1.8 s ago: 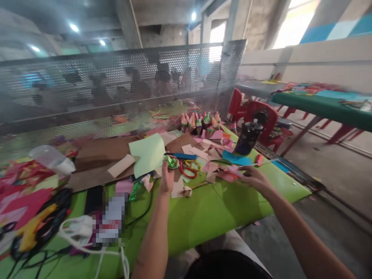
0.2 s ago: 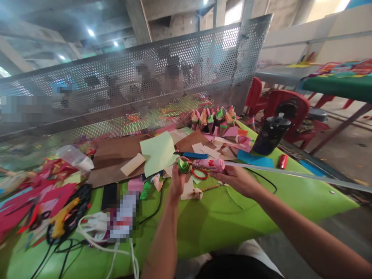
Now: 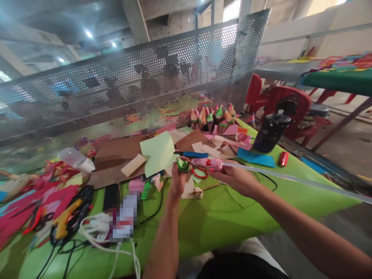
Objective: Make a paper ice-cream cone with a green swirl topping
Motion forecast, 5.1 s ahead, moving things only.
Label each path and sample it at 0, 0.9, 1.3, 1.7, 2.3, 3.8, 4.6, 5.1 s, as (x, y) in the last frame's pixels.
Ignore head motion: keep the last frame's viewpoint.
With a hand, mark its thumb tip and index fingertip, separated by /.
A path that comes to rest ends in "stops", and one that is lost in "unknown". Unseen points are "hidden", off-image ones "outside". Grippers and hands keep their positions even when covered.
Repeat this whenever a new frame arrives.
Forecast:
paper cone with green swirl: (183, 165) (183, 165) (183, 165) (183, 165) (184, 165) (191, 169) stops
pink hot glue gun: (210, 164) (209, 165) (207, 167) (207, 167) (248, 178) (253, 178) stops
left hand: (174, 160)/(186, 162) (175, 161)/(186, 161) (175, 161)/(185, 162) (174, 161)/(185, 162) (177, 160)/(187, 162) (186, 170)/(191, 165) (190, 169)/(192, 165) (189, 168)/(192, 167)
right hand: (208, 172)/(207, 173) (208, 173)/(208, 173) (205, 172)/(208, 174) (206, 173)/(210, 176) (247, 182)/(255, 188) (197, 168)/(196, 169) (202, 167)/(198, 167) (199, 165)/(198, 168)

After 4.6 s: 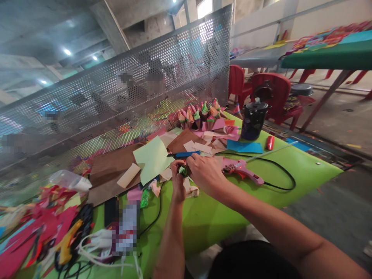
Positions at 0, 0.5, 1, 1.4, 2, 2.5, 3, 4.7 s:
left hand: (180, 171)/(183, 166) (179, 170)/(184, 168) (169, 168)/(181, 168) (169, 169)/(180, 167) (170, 166)/(181, 169) (172, 168)/(183, 169) (172, 168)/(182, 168) (175, 169)/(184, 169)
right hand: (193, 167)/(190, 168) (190, 166)/(189, 168) (191, 164)/(188, 166) (189, 171)/(182, 170) (190, 173)/(182, 171) (191, 171)/(183, 172) (190, 173)/(182, 171) (191, 168)/(187, 170)

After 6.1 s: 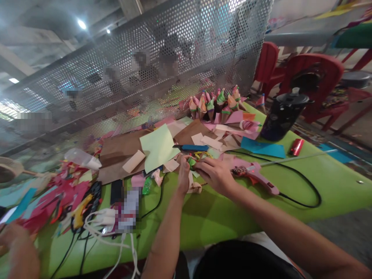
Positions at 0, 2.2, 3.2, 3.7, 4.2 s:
paper cone with green swirl: (191, 163) (187, 162) (183, 162) (181, 161) (180, 160)
right hand: (196, 169)/(192, 168) (197, 170)/(191, 166) (210, 162)/(203, 158) (257, 177)/(258, 168) (255, 172)/(260, 165)

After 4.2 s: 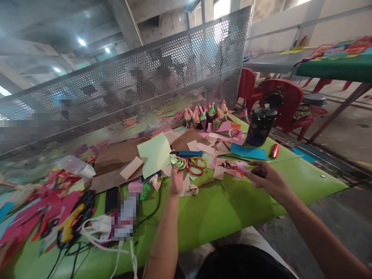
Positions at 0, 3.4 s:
pink hot glue gun: (241, 168) (215, 161)
right hand: (244, 171)/(248, 166) (211, 168)/(213, 171)

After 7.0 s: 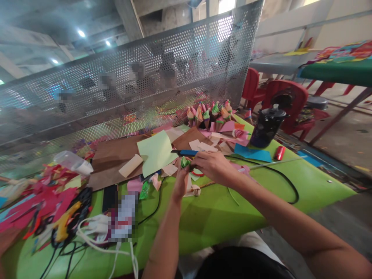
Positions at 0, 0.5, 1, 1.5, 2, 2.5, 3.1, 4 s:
paper cone with green swirl: (185, 164) (185, 163) (185, 163) (185, 164) (186, 164) (185, 164) (187, 164) (197, 166)
right hand: (193, 164)/(191, 166) (197, 165)/(192, 166) (194, 165)/(193, 168) (198, 166)/(193, 167) (202, 165)/(195, 164) (202, 168)/(193, 164) (202, 167)/(196, 168) (203, 165)/(197, 163)

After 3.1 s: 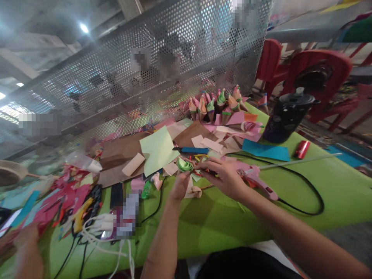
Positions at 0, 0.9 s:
paper cone with green swirl: (185, 166) (198, 167)
left hand: (190, 170)/(190, 162) (204, 171)/(199, 166)

